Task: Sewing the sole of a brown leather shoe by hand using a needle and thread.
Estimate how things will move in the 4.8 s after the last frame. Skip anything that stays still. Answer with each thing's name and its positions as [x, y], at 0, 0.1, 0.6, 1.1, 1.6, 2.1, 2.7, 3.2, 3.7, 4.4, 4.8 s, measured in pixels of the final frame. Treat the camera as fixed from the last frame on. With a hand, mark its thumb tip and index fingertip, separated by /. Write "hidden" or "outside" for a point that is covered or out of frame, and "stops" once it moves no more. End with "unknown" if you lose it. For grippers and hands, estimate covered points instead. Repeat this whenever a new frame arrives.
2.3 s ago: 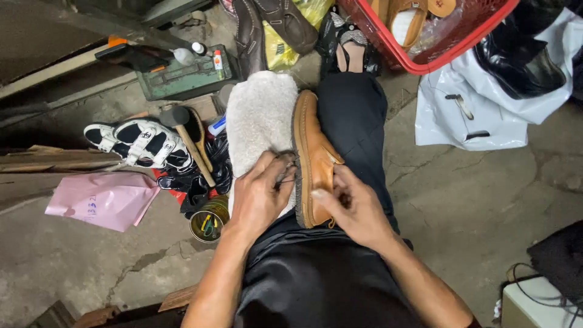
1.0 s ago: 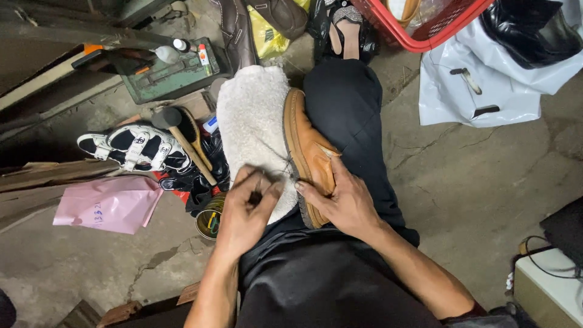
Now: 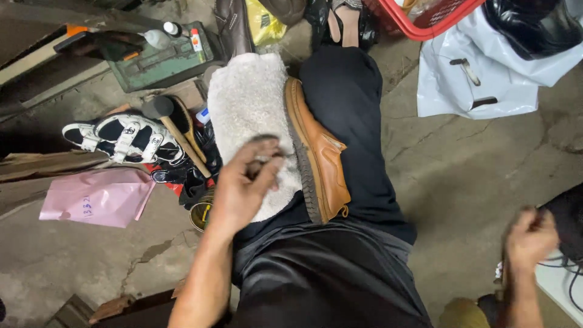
brown leather shoe: [317, 153] [317, 153] [317, 153] [317, 153] [317, 153] [299, 132] [313, 131] [317, 130] [315, 129] [305, 126] [298, 122]
wooden-handled stitching awl: [256, 168] [266, 175] [257, 187] [263, 191] [248, 191] [265, 178] [245, 178] [288, 169] [290, 165] [283, 162] [281, 150]
dark sewing thread: [284, 155] [291, 155] [286, 155] [283, 156] [269, 152] stops
left hand: [282, 165]/[282, 146] [291, 172]/[291, 156] [276, 169]/[287, 160] [279, 174]/[290, 160] [268, 187]/[252, 155] [258, 205]/[261, 187] [265, 170]/[265, 184] [273, 202]/[284, 175] [272, 198]/[286, 168] [264, 201]/[279, 164] [276, 183]/[277, 155]
right hand: [533, 208]/[527, 222] [525, 223]/[526, 231] [346, 171]/[340, 158] [393, 177]/[396, 200] [365, 186]/[358, 167] [301, 184]/[303, 149] [316, 181]/[317, 167] [312, 175]/[314, 170] [311, 174]/[319, 177] [304, 174]/[308, 173] [293, 169]/[316, 179]

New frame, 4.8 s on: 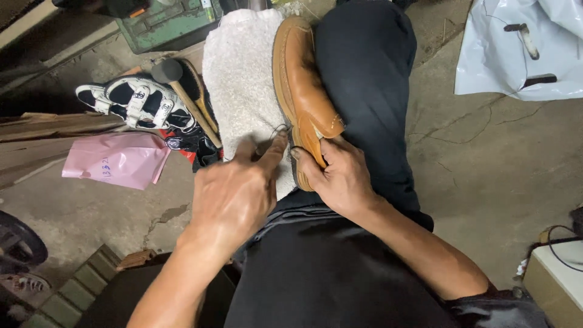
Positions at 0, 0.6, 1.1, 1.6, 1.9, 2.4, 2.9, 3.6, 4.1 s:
brown leather shoe: [304, 100] [309, 115] [310, 114] [308, 114] [303, 104] [307, 109] [315, 117] [308, 107] [322, 106]
wooden-handled stitching awl: [285, 130] [273, 142] [277, 129] [282, 127] [278, 121] [272, 131] [215, 159] [266, 161] [235, 209]
dark sewing thread: [276, 129] [276, 129] [276, 129] [284, 123] [280, 123] [274, 123] [264, 135] [282, 145] [270, 131]
left hand: [276, 166]/[281, 135] [272, 153]/[278, 133] [271, 136]/[266, 133] [280, 133]/[269, 133] [281, 131]/[266, 128] [291, 135]/[259, 116] [259, 163]/[210, 151] [284, 150]/[289, 145] [252, 184]/[241, 211]
right hand: [298, 151]/[324, 165] [319, 163]/[323, 153] [354, 143]/[353, 139] [335, 154]/[326, 147] [321, 133]/[318, 131] [328, 145]/[326, 148] [358, 167]/[342, 168] [306, 153]/[325, 151] [317, 137]/[325, 148]

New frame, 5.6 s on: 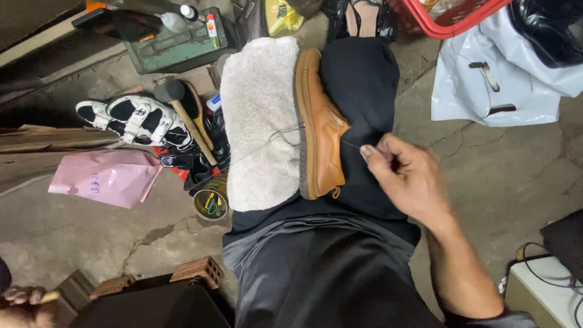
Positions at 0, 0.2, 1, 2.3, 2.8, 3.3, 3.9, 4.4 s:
brown leather shoe: [320, 126] [320, 126] [320, 126] [351, 112] [372, 112] [376, 112] [303, 100] [309, 92]
wooden-handled stitching awl: [47, 297] hidden hidden [302, 185] [337, 162] [342, 157] [287, 138] [293, 127]
dark sewing thread: [278, 136] [265, 154] [302, 136] [278, 150] stops
left hand: outside/[7, 287] [76, 277]/[69, 286] [288, 150]/[302, 132] [271, 217]/[288, 191] [306, 193]/[328, 166] [313, 190]/[334, 160] [271, 166]/[288, 148] [278, 147]/[292, 135]
right hand: [361, 156]/[385, 174] [443, 161]/[446, 164] [363, 184]/[378, 205] [334, 184]/[359, 197] [356, 167]/[375, 189] [357, 166]/[372, 186] [304, 143]/[302, 142] [309, 141]/[310, 142]

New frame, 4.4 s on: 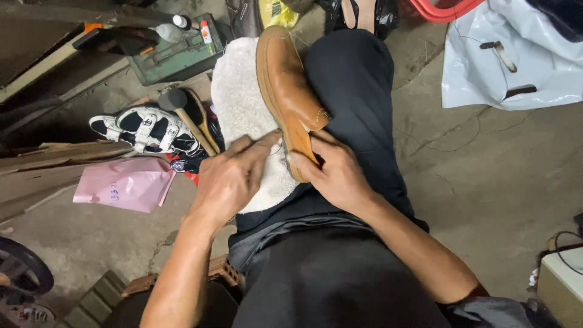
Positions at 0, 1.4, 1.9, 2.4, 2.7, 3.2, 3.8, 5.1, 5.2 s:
brown leather shoe: [290, 100] [291, 111] [293, 111] [298, 113] [300, 117] [295, 113] [303, 110] [385, 108] [378, 109]
wooden-handled stitching awl: [279, 135] [270, 137] [271, 134] [198, 172] [218, 169] [255, 161] [203, 229] [254, 249] [216, 235]
dark sewing thread: [276, 149] [277, 141] [282, 139] [263, 147] [271, 155] [284, 140] [269, 160] [310, 162] [283, 149]
left hand: [265, 156]/[279, 143] [266, 147]/[260, 145] [269, 139]/[264, 146] [228, 179]/[192, 189] [246, 162]/[220, 174] [272, 155]/[276, 149] [235, 212]/[231, 226] [286, 231]/[291, 222] [251, 209]/[254, 202]
right hand: [295, 148]/[297, 149] [328, 162]/[318, 161] [315, 146]/[312, 139] [333, 155]/[320, 151] [409, 170]/[396, 157] [295, 158]/[308, 144] [307, 134]/[315, 147] [372, 154]/[376, 168] [368, 155]/[373, 169]

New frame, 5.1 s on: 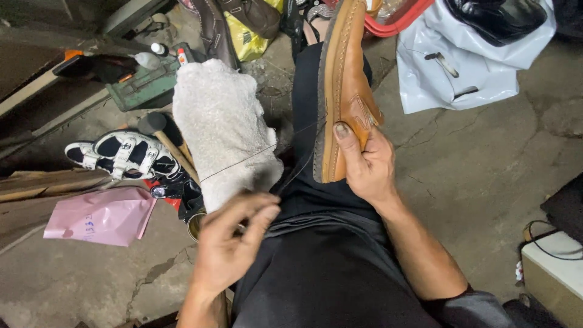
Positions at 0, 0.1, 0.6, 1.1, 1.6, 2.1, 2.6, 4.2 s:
brown leather shoe: [346, 91] [341, 93] [326, 100] [332, 91] [312, 105] [336, 91] [335, 94] [302, 95]
wooden-handled stitching awl: [240, 229] [201, 214] [224, 189] [264, 206] [125, 239] [223, 214] [253, 207] hidden
dark sewing thread: [290, 159] [261, 148] [271, 156] [281, 151] [252, 144] [283, 150] [280, 150] [273, 152]
left hand: [270, 209]/[274, 201] [235, 188]/[237, 182] [226, 167]/[236, 153] [251, 187]/[247, 192] [216, 195]/[146, 137] [252, 201]/[243, 201] [243, 186]/[237, 157] [259, 163]/[268, 163]
right hand: [341, 133]/[347, 149] [337, 134]/[344, 151] [326, 146]/[330, 161] [330, 132]/[337, 115] [312, 144]/[324, 160] [332, 136]/[352, 158] [332, 140]/[354, 165] [301, 129]/[299, 143]

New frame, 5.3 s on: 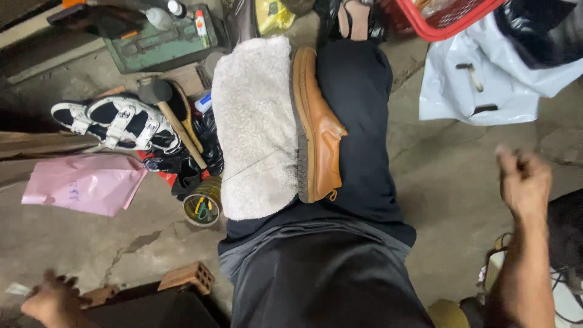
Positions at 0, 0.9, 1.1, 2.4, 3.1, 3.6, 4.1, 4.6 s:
brown leather shoe: [317, 126] [317, 126] [317, 126] [316, 116] [311, 106] [311, 120] [307, 118] [306, 116]
wooden-handled stitching awl: [20, 290] hidden hidden [297, 148] [288, 147] [281, 147] [278, 144] hidden
dark sewing thread: [260, 161] [297, 144] [298, 148] [274, 138] [274, 138] [274, 138] [279, 139] [285, 133]
left hand: [65, 270]/[57, 281] [288, 160]/[301, 148] [296, 168]/[307, 155] [269, 183]/[291, 151] [264, 167]/[293, 147] [274, 156]/[272, 162] [263, 153]/[266, 155] [275, 149]/[278, 148]
right hand: [496, 150]/[499, 166] [393, 179]/[382, 196] [388, 203]/[381, 217] [305, 165]/[315, 172] [304, 156]/[306, 153] [410, 143]/[422, 140] [357, 197]/[352, 198] [319, 150]/[320, 154]

